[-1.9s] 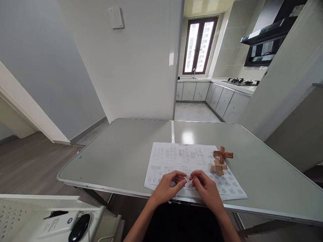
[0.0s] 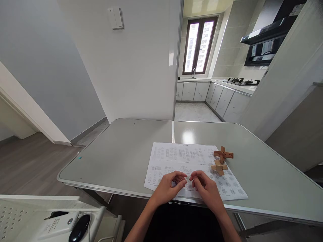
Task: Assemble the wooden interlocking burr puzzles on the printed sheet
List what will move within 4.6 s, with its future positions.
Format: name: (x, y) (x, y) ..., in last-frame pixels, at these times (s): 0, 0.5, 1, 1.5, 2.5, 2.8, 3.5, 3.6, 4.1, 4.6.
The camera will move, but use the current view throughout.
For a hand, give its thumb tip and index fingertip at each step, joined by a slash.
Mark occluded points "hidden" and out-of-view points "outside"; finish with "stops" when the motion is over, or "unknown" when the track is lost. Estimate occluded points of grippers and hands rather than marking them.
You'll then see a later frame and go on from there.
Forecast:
dark wooden burr puzzle (notched core piece): (223, 155) (223, 155) (220, 154) (205, 154) (182, 177) (182, 178) (182, 180) stops
left hand: (187, 182)/(188, 178) (186, 182)/(188, 178) (185, 183)/(187, 179) (185, 183)/(187, 179) (191, 195)/(181, 165) (191, 196)/(181, 166) (192, 199)/(185, 171) (191, 199)/(185, 171) (191, 198)/(184, 172) (191, 202)/(186, 172)
right hand: (193, 176)/(191, 178) (211, 166)/(209, 165) (216, 156)/(222, 151) (211, 153)/(207, 153) (192, 179)/(189, 176) (190, 180)/(188, 177) (191, 182)/(189, 180) stops

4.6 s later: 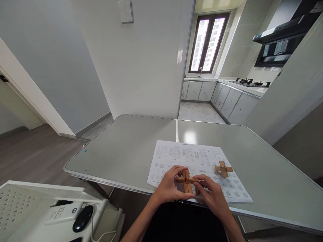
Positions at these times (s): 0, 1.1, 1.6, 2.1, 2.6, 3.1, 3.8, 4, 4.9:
dark wooden piece with C-shaped notch: hidden hidden hidden (192, 180) (187, 159) (171, 162) (180, 160) stops
left hand: (196, 200)/(191, 171) (198, 201)/(192, 171) (199, 201)/(191, 170) (198, 199)/(193, 168) (187, 169)/(179, 149) (172, 170)/(167, 153) (190, 185)/(191, 167) (192, 183)/(192, 171) (185, 181)/(185, 171)

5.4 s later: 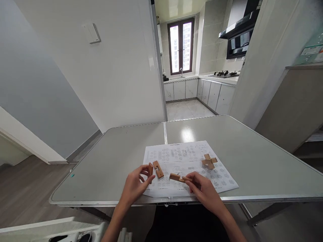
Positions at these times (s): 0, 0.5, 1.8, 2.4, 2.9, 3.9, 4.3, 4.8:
dark wooden burr puzzle (notched core piece): (179, 178) (180, 177) (176, 171) (176, 171) (177, 173) (153, 163) (150, 160) (150, 160)
dark wooden piece with C-shaped notch: (158, 169) (158, 169) (158, 169) (166, 173) hidden hidden (146, 163) (146, 163)
dark wooden piece with closed slot: (150, 171) (146, 173) (155, 175) hidden hidden hidden (141, 167) (141, 167)
left hand: (154, 175)/(153, 169) (149, 171)/(147, 172) (157, 176)/(155, 174) (179, 187)/(171, 160) (183, 184)/(181, 163) (158, 171)/(156, 158) (164, 184)/(166, 173) (164, 182)/(165, 171)
right hand: (187, 180)/(186, 183) (188, 175)/(186, 173) (186, 184)/(182, 175) (185, 184)/(180, 177) (185, 183)/(182, 178) (186, 182)/(182, 179) stops

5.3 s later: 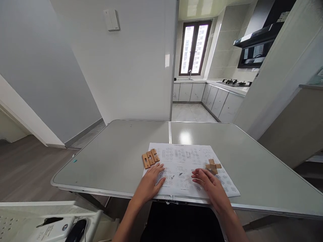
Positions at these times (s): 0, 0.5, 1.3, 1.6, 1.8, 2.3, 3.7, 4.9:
light wooden burr puzzle (notched core piece): (213, 166) (213, 166) (212, 165) (209, 160) (196, 167) (182, 175) (187, 176) (175, 168)
left hand: (164, 178)/(166, 169) (164, 178)/(166, 171) (164, 178)/(166, 172) (163, 177)/(166, 171) (168, 179)/(170, 170) (190, 193)/(187, 170) (196, 190)/(191, 173) (181, 177)/(176, 162)
right hand: (200, 170)/(195, 171) (211, 164)/(206, 164) (212, 162)/(209, 161) (208, 162)/(208, 167) (199, 169)/(202, 183) (190, 176)/(192, 188) (194, 179)/(192, 176) (187, 182)/(188, 168)

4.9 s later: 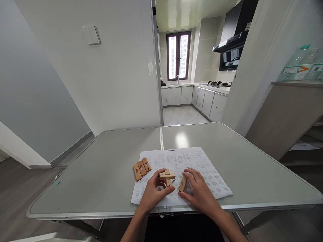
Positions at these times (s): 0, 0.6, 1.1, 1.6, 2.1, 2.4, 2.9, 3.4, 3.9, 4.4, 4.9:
light wooden burr puzzle (notched core piece): (168, 178) (178, 187) (173, 184) (178, 182) (183, 183) (182, 184) (154, 158) (150, 155) stops
light wooden notched piece: (183, 183) (183, 183) (183, 184) (183, 182) (188, 184) (188, 185) (157, 158) (153, 155) stops
light wooden notched piece: (167, 175) (177, 184) (193, 188) (189, 186) (191, 182) (191, 182) (160, 157) (155, 154) stops
left hand: (174, 187)/(168, 171) (185, 202)/(180, 179) (178, 197)/(175, 175) (187, 200)/(183, 175) (192, 198)/(188, 177) (191, 198)/(186, 178) (161, 163)/(157, 153) (158, 160)/(153, 153) (144, 152)/(143, 150) (137, 152)/(138, 152) (137, 151)/(138, 152)
right hand: (182, 190)/(181, 175) (185, 187)/(181, 185) (199, 186)/(195, 189) (192, 178)/(189, 180) (194, 179)/(190, 177) (193, 180)/(190, 179) (193, 181)/(190, 182) stops

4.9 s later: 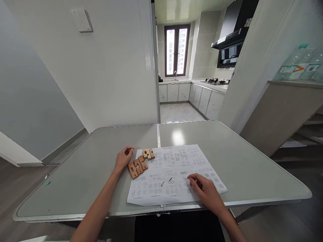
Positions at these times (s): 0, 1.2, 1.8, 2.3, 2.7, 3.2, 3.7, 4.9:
dark wooden burr puzzle (notched core piece): (143, 163) (143, 163) (143, 163) (143, 163) (143, 163) (143, 163) (144, 166) (157, 177)
dark wooden piece with C-shaped notch: (138, 167) (138, 167) (138, 167) (138, 167) (138, 167) (138, 167) (139, 171) (152, 181)
left hand: (133, 149)/(134, 150) (134, 150)/(134, 152) (135, 150)/(134, 152) (135, 150)/(135, 152) (137, 150)/(137, 152) (143, 155)/(142, 150) (144, 156)/(144, 150) (157, 185)/(156, 167)

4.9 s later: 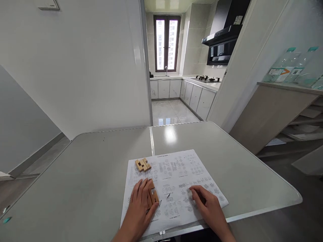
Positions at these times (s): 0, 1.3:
dark wooden burr puzzle (notched core piece): (154, 194) (174, 195)
dark wooden piece with C-shaped notch: (149, 199) (166, 196)
left hand: (155, 201)/(152, 181) (157, 206)/(157, 187)
right hand: (193, 191)/(190, 194) (182, 198)/(180, 196)

